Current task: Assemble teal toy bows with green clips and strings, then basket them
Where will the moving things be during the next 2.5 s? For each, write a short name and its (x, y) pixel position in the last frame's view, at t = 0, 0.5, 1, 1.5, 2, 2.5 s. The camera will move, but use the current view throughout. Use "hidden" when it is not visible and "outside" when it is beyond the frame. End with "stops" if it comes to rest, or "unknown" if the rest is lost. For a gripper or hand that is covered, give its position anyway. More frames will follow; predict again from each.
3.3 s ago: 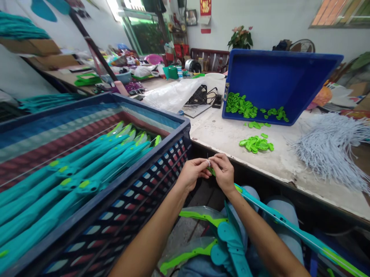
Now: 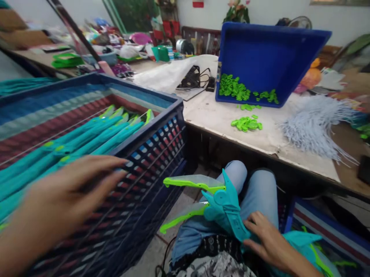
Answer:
unstrung teal toy bow with green tips: (250, 239) (249, 187) (247, 180) (250, 181) stops
small green oval clip: hidden hidden (259, 131) (281, 139) (284, 154) (255, 178)
small green oval clip: hidden hidden (254, 132) (268, 141) stops

